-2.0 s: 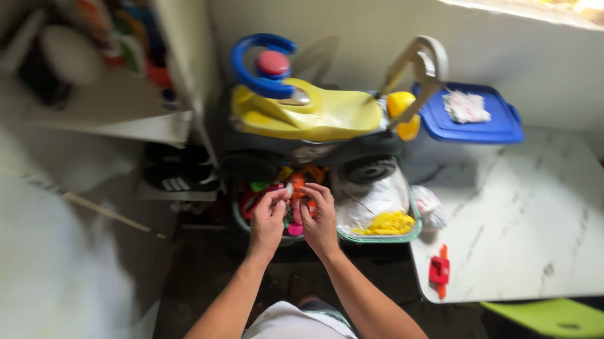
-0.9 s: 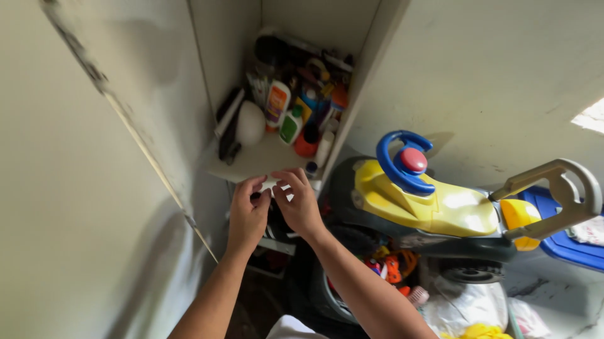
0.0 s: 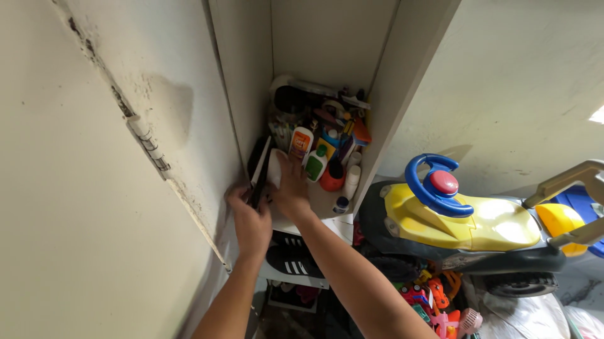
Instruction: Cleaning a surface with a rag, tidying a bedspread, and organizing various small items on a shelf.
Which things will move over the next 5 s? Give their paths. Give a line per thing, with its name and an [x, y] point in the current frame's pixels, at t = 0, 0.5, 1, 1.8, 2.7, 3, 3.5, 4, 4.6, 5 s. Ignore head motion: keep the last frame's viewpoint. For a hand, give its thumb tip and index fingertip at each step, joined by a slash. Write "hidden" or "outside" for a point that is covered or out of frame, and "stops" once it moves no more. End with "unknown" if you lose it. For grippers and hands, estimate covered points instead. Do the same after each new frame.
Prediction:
black wallet case with white paper: [261, 173] [268, 167] [269, 169] [263, 185] outside outside outside outside outside outside
white rounded plastic holder: [275, 168] [282, 172] [282, 178] [318, 195] outside outside outside outside outside outside
left hand: [264, 200]/[244, 187] [275, 182]/[246, 168] [270, 184]/[260, 184] [257, 200]/[245, 187] outside outside outside outside outside outside
right hand: [270, 187]/[280, 152] [278, 186]/[284, 155] [274, 193]/[290, 153] [297, 216]/[328, 174] outside outside outside outside outside outside

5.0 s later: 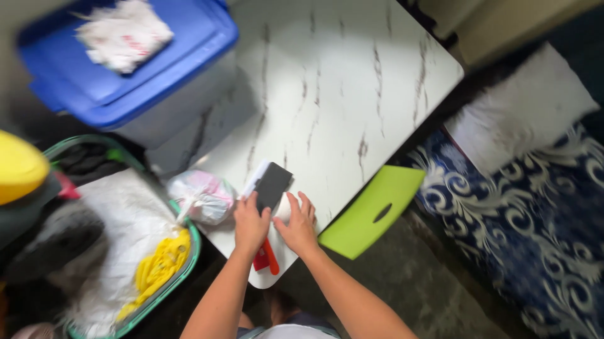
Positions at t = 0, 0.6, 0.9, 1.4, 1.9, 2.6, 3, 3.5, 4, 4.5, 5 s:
left hand: [267, 210]/[253, 193] [134, 286]/[127, 272] outside outside outside unknown
right hand: [273, 224]/[288, 194] [180, 274]/[171, 251] outside outside outside outside outside outside unknown

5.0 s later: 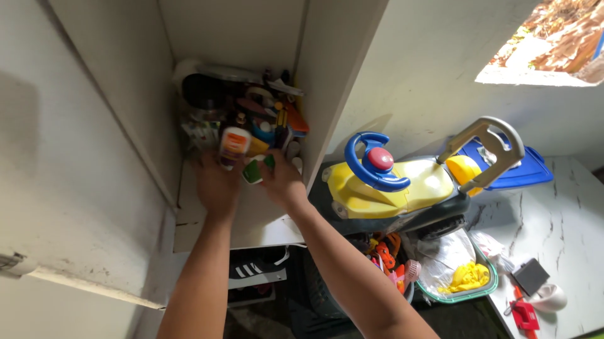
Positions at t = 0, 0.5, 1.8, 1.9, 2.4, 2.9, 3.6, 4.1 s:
white lotion bottle with orange cap: [233, 148] [233, 163] [233, 188] [234, 188] [237, 195] [349, 240] [572, 324] outside
small green and white bottle: [257, 169] [258, 173] [214, 166] [215, 166] [272, 186] [339, 209] hidden hidden
yellow tube: [258, 146] [258, 146] [255, 153] [259, 151] [258, 174] [368, 236] [592, 338] outside
left hand: [246, 159]/[218, 157] [237, 173]/[228, 170] [241, 197]/[234, 188] [242, 196]/[233, 187] [245, 203]/[237, 190] [364, 254]/[355, 238] outside/[573, 328] outside/[603, 328]
right hand: [261, 164]/[267, 154] [258, 169]/[265, 160] [254, 149]/[267, 148] [248, 153]/[264, 154] [261, 181]/[271, 185] [366, 246]/[373, 249] outside/[593, 329] outside/[603, 317]

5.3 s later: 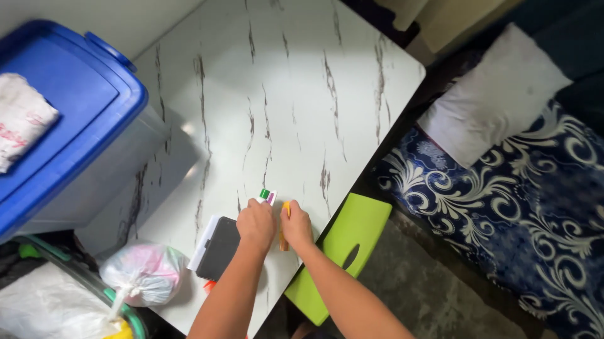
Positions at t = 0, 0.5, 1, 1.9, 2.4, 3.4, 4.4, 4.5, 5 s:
white lotion bottle with orange cap: [271, 200] [275, 195] [280, 200] [280, 209] stops
yellow tube: [286, 221] [284, 215] [283, 228] [285, 228] [287, 237] stops
left hand: [268, 212]/[263, 211] [276, 221]/[269, 209] [278, 214]/[272, 198] [263, 204]/[251, 189] [264, 213]/[255, 194] [212, 264]/[210, 248] outside outside outside
right hand: [283, 206]/[289, 210] [281, 199]/[287, 200] [286, 208]/[293, 206] [291, 214]/[288, 210] [280, 207]/[277, 202] [241, 255]/[240, 249] unknown

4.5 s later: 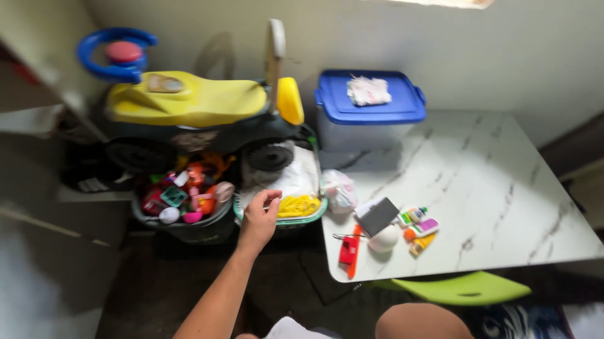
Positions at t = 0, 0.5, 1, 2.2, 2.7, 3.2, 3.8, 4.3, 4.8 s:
blue and orange comb: hidden hidden hidden [17, 3] [17, 3] [11, 2] outside outside outside
left hand: [277, 199]/[279, 192] [135, 209]/[140, 201] [11, 210]/[20, 202] outside outside outside outside outside outside
right hand: [423, 302]/[417, 280] [237, 218]/[230, 209] outside outside outside/[8, 29] [10, 1]/outside outside outside outside

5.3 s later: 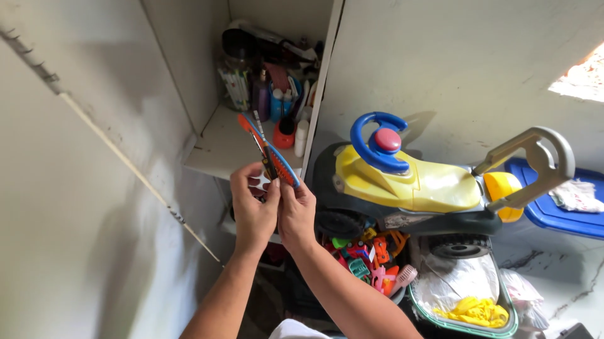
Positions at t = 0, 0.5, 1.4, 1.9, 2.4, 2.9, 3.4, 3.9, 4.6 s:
blue and orange comb: [274, 156] [295, 234] outside outside outside outside outside outside outside
thin black and yellow screwdrivers: [265, 157] [281, 230] [556, 333] outside outside outside outside outside outside
left hand: [276, 181]/[260, 167] [290, 254]/[292, 229] outside/[540, 338] outside outside outside outside outside outside
right hand: [284, 179]/[275, 172] [301, 261]/[304, 237] outside outside outside outside outside outside outside

